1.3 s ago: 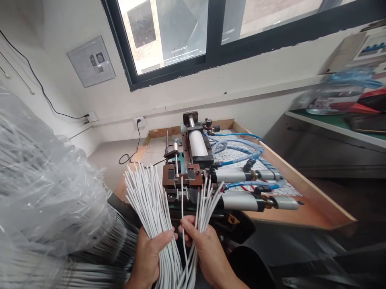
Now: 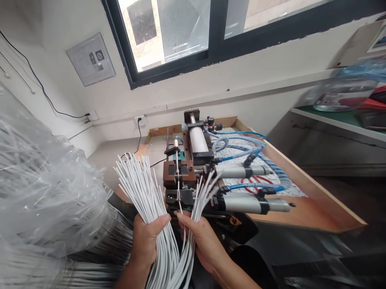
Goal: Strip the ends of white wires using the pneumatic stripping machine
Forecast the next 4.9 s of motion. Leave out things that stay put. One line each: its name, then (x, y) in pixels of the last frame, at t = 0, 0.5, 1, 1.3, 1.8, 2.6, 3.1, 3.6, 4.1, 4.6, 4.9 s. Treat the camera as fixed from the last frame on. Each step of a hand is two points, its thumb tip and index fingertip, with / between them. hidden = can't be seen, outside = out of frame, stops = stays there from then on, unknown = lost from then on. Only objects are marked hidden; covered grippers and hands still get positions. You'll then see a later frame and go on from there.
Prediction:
large bundle of white wires: (151, 210) (154, 209) (147, 205) (154, 211) (154, 215) (152, 221) (155, 224) (152, 226) (153, 229) (148, 228) (153, 229)
bunch of stripped white wires: (195, 218) (196, 225) (199, 217) (197, 221) (201, 222) (201, 223) (202, 228) (195, 225) (208, 240) (203, 234) outside
left hand: (169, 216)/(164, 210) (172, 218)/(168, 210) (165, 211)/(162, 205) (173, 221)/(169, 214) (171, 223)/(166, 214) (171, 231)/(167, 225) (175, 237)/(170, 226) (174, 239)/(170, 228) (172, 241)/(169, 235) (168, 239)/(163, 233) (171, 243)/(167, 235)
right hand: (179, 214)/(178, 222) (178, 226)/(177, 226) (182, 208)/(184, 213) (180, 212)/(176, 215) (185, 212)/(184, 222) (182, 214)/(181, 220) (182, 221)/(181, 226) (178, 221)/(179, 228) (187, 230)/(185, 235) (186, 227)/(184, 233) (186, 255)/(191, 263)

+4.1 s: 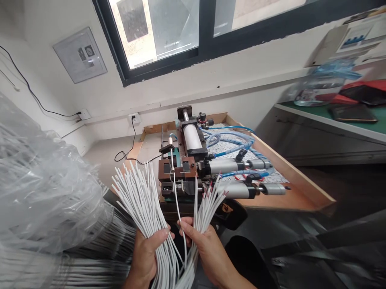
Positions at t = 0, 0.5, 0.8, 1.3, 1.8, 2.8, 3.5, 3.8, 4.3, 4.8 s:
large bundle of white wires: (149, 220) (145, 220) (149, 221) (150, 216) (146, 211) (153, 220) (150, 220) (148, 219) (145, 214) (149, 215)
bunch of stripped white wires: (201, 226) (197, 222) (188, 280) hidden hidden hidden hidden hidden hidden hidden
bunch of stripped white wires: hidden hidden hidden (180, 221) (176, 215) (195, 220) (195, 218) (196, 216) (194, 212) (185, 208)
left hand: (168, 229)/(165, 225) (164, 228)/(159, 224) (167, 232)/(163, 225) (169, 227)/(165, 219) (163, 218)/(158, 214) (170, 231)/(166, 224) (168, 229)/(164, 224) (167, 226)/(162, 219) (164, 222)/(158, 213) (168, 224)/(164, 220)
right hand: (182, 219)/(180, 224) (181, 217)/(179, 223) (182, 244)/(186, 251) (178, 208)/(174, 219) (176, 204)/(171, 207) (178, 209)/(177, 218) (178, 210)/(178, 221) (178, 208)/(177, 216) (178, 204)/(176, 209) (173, 198)/(169, 206)

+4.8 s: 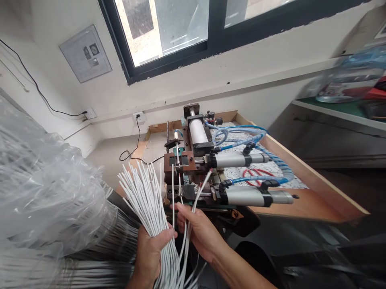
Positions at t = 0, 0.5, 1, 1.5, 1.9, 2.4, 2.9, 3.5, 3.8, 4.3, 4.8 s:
bunch of stripped white wires: (191, 215) (203, 227) (195, 225) (204, 222) (193, 215) (203, 224) (203, 228) (199, 225) (202, 218) (197, 220) (199, 221)
left hand: (173, 231)/(169, 227) (167, 231)/(164, 223) (176, 239)/(171, 225) (167, 231)/(165, 228) (173, 236)/(170, 230) (174, 243)/(171, 237) (173, 240)/(169, 231) (173, 236)/(168, 229) (170, 229)/(165, 224) (177, 239)/(173, 229) (174, 236)/(168, 229)
right hand: (178, 204)/(174, 211) (183, 217)/(180, 232) (174, 220)/(175, 226) (185, 211)/(185, 223) (178, 208)/(177, 217) (182, 216)/(182, 225) (181, 220)/(180, 228) (178, 219)/(179, 226) (181, 211)/(182, 220) (180, 214)/(179, 219) (181, 218)/(177, 221)

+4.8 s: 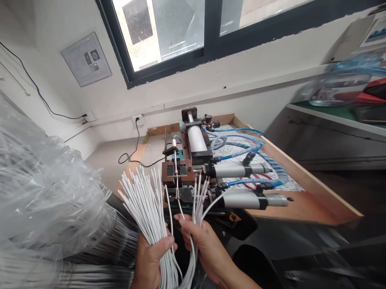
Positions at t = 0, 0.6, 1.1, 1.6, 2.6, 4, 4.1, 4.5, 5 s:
large bundle of white wires: (152, 226) (146, 219) (152, 224) (150, 224) (152, 218) (152, 216) (152, 217) (156, 223) (151, 226)
bunch of stripped white wires: (197, 222) (199, 216) (197, 221) (198, 221) (193, 211) (198, 212) (196, 211) (199, 222) (205, 228)
left hand: (172, 238)/(167, 231) (164, 225)/(160, 219) (173, 236)/(169, 229) (170, 232)/(165, 225) (169, 225)/(167, 220) (170, 224)/(167, 218) (171, 224)/(168, 219) (176, 234)/(175, 225) (171, 232)/(167, 227)
right hand: (179, 219)/(175, 223) (180, 207)/(180, 214) (179, 212)/(177, 218) (180, 215)/(182, 231) (176, 203)/(173, 208) (181, 204)/(178, 208) (180, 203)/(177, 207) (180, 216)/(179, 224) (183, 223)/(184, 236)

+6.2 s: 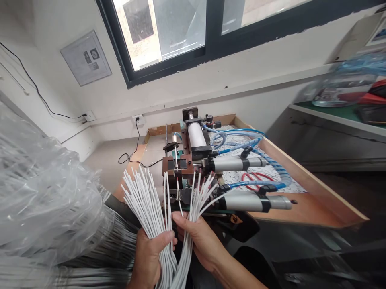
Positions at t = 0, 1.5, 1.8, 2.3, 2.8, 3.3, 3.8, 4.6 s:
large bundle of white wires: (153, 224) (154, 227) (155, 227) (153, 225) (152, 226) (150, 218) (151, 215) (148, 213)
bunch of stripped white wires: (193, 218) (201, 224) (195, 219) (203, 224) (197, 222) (199, 217) (193, 216) (198, 217)
left hand: (173, 234)/(169, 227) (172, 231)/(169, 228) (172, 231)/(170, 228) (169, 229)/(166, 227) (170, 231)/(167, 223) (167, 223)/(164, 219) (170, 220)/(166, 214) (166, 216)/(162, 211)
right hand: (175, 214)/(175, 221) (180, 216)/(181, 224) (176, 214)/(177, 221) (182, 217)/(184, 224) (179, 220)/(179, 222) (180, 211)/(179, 214) (176, 213)/(174, 213) (180, 209)/(182, 219)

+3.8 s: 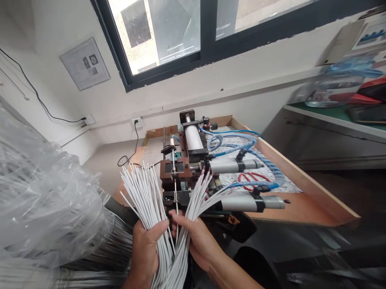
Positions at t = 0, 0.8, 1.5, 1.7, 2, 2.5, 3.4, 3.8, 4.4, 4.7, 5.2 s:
large bundle of white wires: (150, 216) (147, 214) (155, 232) (154, 232) (154, 232) (151, 229) (147, 222) (149, 219) (144, 213) (146, 215) (153, 228)
bunch of stripped white wires: (191, 216) (196, 217) (201, 230) (199, 229) (192, 225) (199, 224) (193, 224) (193, 234) (198, 217) (196, 217) (201, 230)
left hand: (169, 220)/(165, 214) (165, 216)/(160, 212) (174, 244)/(172, 235) (173, 241)/(170, 233) (175, 244)/(171, 232) (169, 234)/(167, 233) (166, 224)/(163, 220) (168, 221)/(164, 217) (160, 212)/(157, 209) (163, 215)/(159, 211) (173, 233)/(171, 228)
right hand: (174, 213)/(172, 214) (179, 210)/(180, 220) (182, 223)/(182, 230) (182, 222)/(182, 230) (176, 220)/(176, 226) (179, 219)/(180, 224) (175, 221)/(175, 224) (175, 240)/(178, 239) (181, 209)/(181, 213) (180, 208)/(180, 213) (182, 223)/(182, 229)

